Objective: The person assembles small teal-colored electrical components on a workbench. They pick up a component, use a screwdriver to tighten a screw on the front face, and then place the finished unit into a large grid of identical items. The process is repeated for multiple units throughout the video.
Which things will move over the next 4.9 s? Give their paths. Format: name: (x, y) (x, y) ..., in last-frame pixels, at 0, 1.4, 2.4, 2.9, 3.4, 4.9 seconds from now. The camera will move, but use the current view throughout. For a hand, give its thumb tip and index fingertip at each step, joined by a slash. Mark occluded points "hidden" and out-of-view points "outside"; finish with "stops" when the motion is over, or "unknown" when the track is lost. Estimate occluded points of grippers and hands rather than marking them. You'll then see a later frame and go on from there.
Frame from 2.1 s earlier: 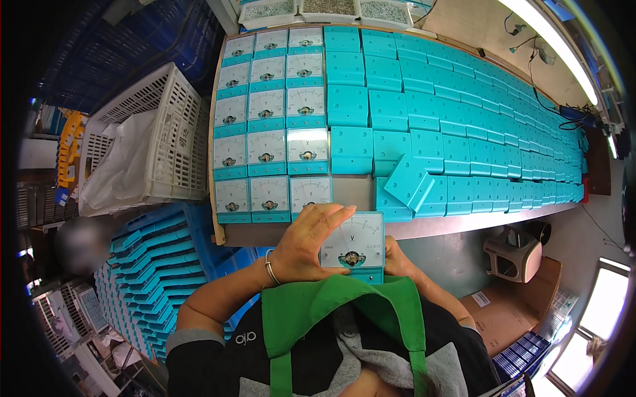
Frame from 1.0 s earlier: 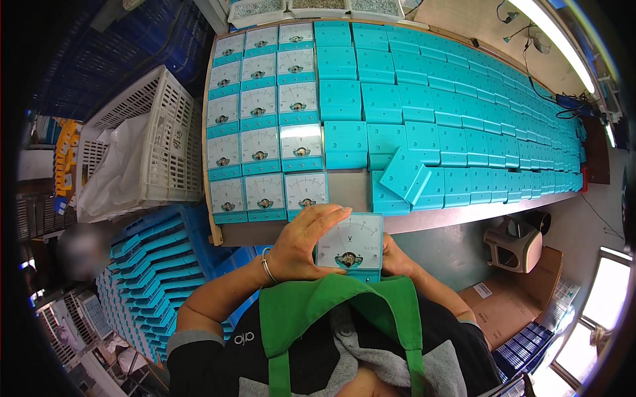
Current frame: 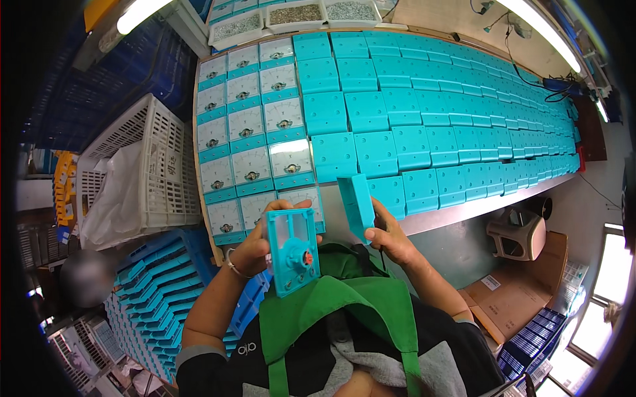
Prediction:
red-handled screwdriver: (382, 256) (394, 227) (327, 219) (324, 225) (320, 225) (308, 167)
teal meter back shell: (357, 206) (340, 210) (328, 205) stops
left hand: (275, 253)/(297, 197) (340, 210)/(328, 185) (294, 229)/(289, 191) unknown
right hand: (366, 233)/(359, 198) (387, 202)/(386, 190) (323, 224)/(323, 212) (319, 230)/(315, 218) (318, 231)/(315, 219) (307, 173)/(305, 162)

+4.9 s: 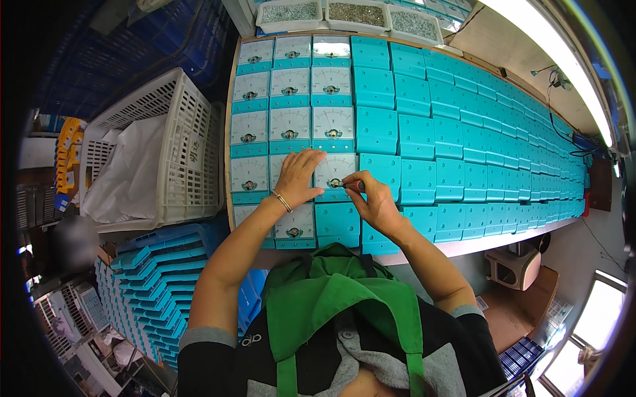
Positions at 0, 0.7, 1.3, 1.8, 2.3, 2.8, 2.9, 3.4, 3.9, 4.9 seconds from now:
red-handled screwdriver: (353, 186) (353, 186) (367, 218) (377, 243) hidden hidden hidden hidden hidden (352, 215)
voltmeter dial panel: (335, 177) (335, 177) (351, 198) (341, 252) (341, 260) (341, 260) (341, 261) (339, 261) (303, 257) (317, 200)
teal meter back shell: hidden hidden (380, 197) (394, 208) (394, 208) (394, 208) (394, 208) (394, 208) (391, 202) (335, 198)
left hand: (320, 192)/(325, 154) (327, 196)/(331, 157) (351, 228)/(340, 169) (333, 276)/(338, 213) (336, 285)/(342, 224) (336, 285)/(342, 225) (335, 285)/(342, 226) (333, 285)/(339, 228) (287, 276)/(307, 215) (332, 211)/(317, 167)
right hand: (351, 191)/(351, 180) (346, 193)/(348, 182) (389, 192)/(357, 193) (360, 251)/(367, 221) (347, 271)/(340, 265) (347, 269)/(339, 262) (347, 270)/(339, 262) (345, 271)/(337, 262) (387, 226)/(398, 188) (330, 230)/(352, 184)

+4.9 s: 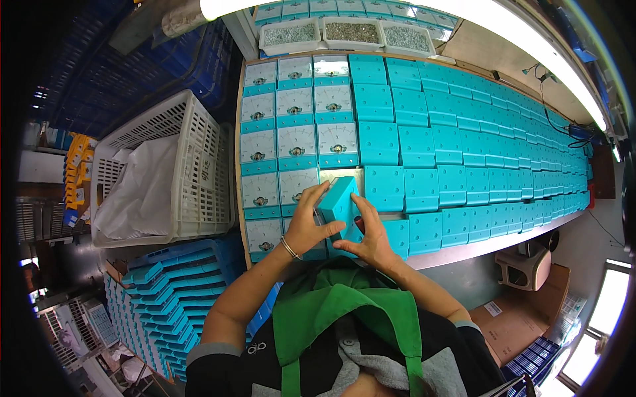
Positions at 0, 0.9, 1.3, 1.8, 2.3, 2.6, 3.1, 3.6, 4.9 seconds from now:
red-handled screwdriver: (360, 224) (366, 174) (381, 207) (384, 250) (390, 254) hidden hidden hidden (382, 248)
teal meter back shell: (343, 208) (342, 186) stops
voltmeter dial panel: (338, 145) (338, 145) (339, 144) (362, 201) (357, 256) (358, 267) (359, 270) (357, 267) (354, 236)
left hand: (340, 221)/(324, 181) (334, 160)/(338, 125) (335, 160)/(342, 123) (355, 222)/(355, 171) (350, 283)/(355, 214) (352, 294)/(362, 229) (352, 296)/(363, 234) (350, 293)/(360, 232) (348, 252)/(357, 198)
right hand: (339, 240)/(358, 194) (380, 157)/(376, 160) (387, 183)/(381, 188) (396, 200)/(368, 204) (369, 263)/(368, 240) (363, 283)/(354, 274) (362, 286)/(353, 275) (360, 282)/(352, 272) (364, 255)/(385, 240)

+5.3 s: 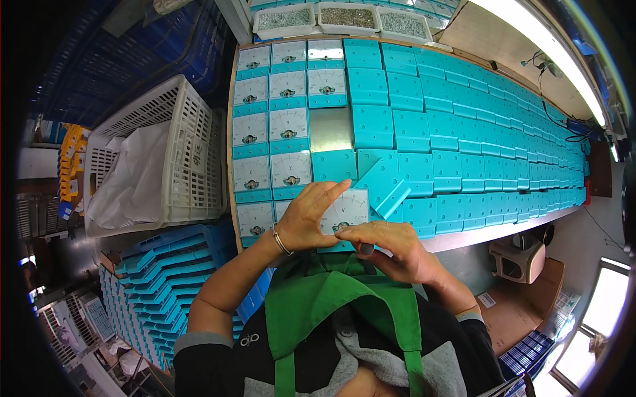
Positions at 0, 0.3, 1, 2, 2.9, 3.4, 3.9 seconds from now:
red-handled screwdriver: (364, 246) (369, 219) (368, 215) hidden hidden hidden hidden
voltmeter dial panel: (344, 217) (343, 217) (342, 221) (321, 205) (301, 141) hidden hidden
teal meter back shell: (384, 188) (384, 188) (384, 188) (352, 201) (327, 141) (331, 121) (331, 121)
left hand: (339, 236)/(349, 181) (337, 236)/(348, 180) (336, 237)/(343, 182) (320, 202)/(320, 167) (313, 148)/(305, 122) (312, 104)/(316, 74) (338, 110)/(338, 83)
right hand: (360, 250)/(350, 231) (363, 229)/(364, 208) (364, 221)/(372, 203) (362, 223)/(349, 194) (352, 205)/(371, 162) (360, 202)/(373, 170) (353, 201)/(364, 171)

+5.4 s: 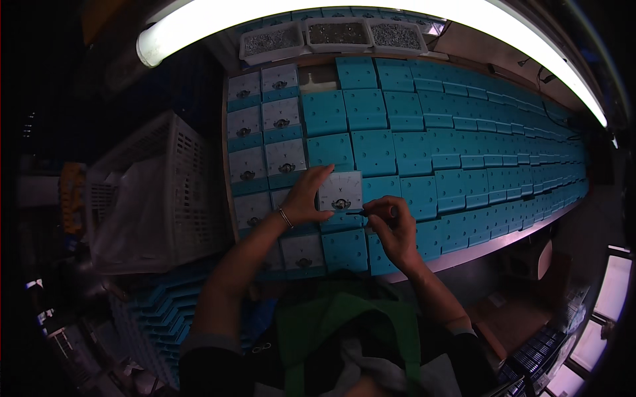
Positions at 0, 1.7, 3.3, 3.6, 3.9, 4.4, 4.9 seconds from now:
red-handled screwdriver: (376, 210) (344, 234) (374, 191) (384, 196) (386, 204) hidden hidden
teal voltmeter: (340, 195) (339, 196) (334, 187) (308, 86) hidden hidden hidden
left hand: (329, 213)/(333, 165) (330, 212)/(335, 164) (322, 198)/(323, 160) (314, 94)/(299, 61) (318, 122)/(308, 86) (241, 130)/(221, 103) (230, 135)/(215, 108)
right hand: (372, 216)/(378, 201) (346, 231)/(337, 225) (364, 196)/(371, 182) (379, 202)/(384, 188) (377, 207)/(383, 196) (366, 221)/(371, 212) (349, 230)/(354, 221)

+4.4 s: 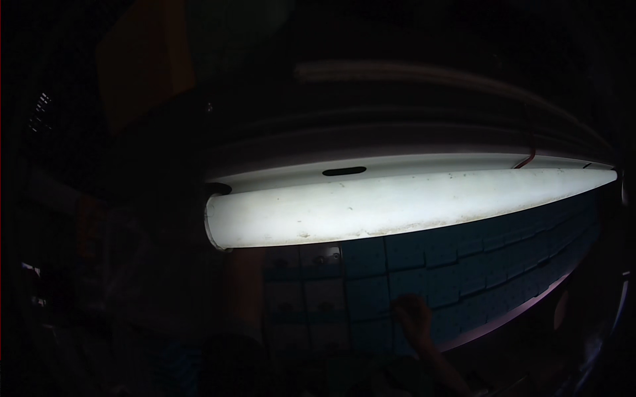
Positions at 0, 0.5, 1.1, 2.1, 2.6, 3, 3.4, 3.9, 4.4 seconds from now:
voltmeter dial panel: hidden hidden hidden (371, 329) (364, 370) (375, 385) stops
teal meter back shell: hidden hidden hidden (397, 337) (398, 321) (401, 333) stops
left hand: (277, 215)/(257, 184) (264, 217)/(249, 186) (312, 235)/(311, 197) (358, 348)/(366, 298) (351, 380)/(365, 336) (362, 391)/(375, 357) (368, 389)/(380, 352) (367, 389)/(377, 350) (366, 390)/(376, 349)
right hand: (394, 309)/(399, 300) (378, 318)/(383, 310) (370, 322)/(375, 313) (405, 322)/(371, 314) (389, 337)/(398, 308) (381, 375)/(377, 369) (381, 380)/(379, 375) (378, 378)/(378, 371) (376, 382)/(377, 375)

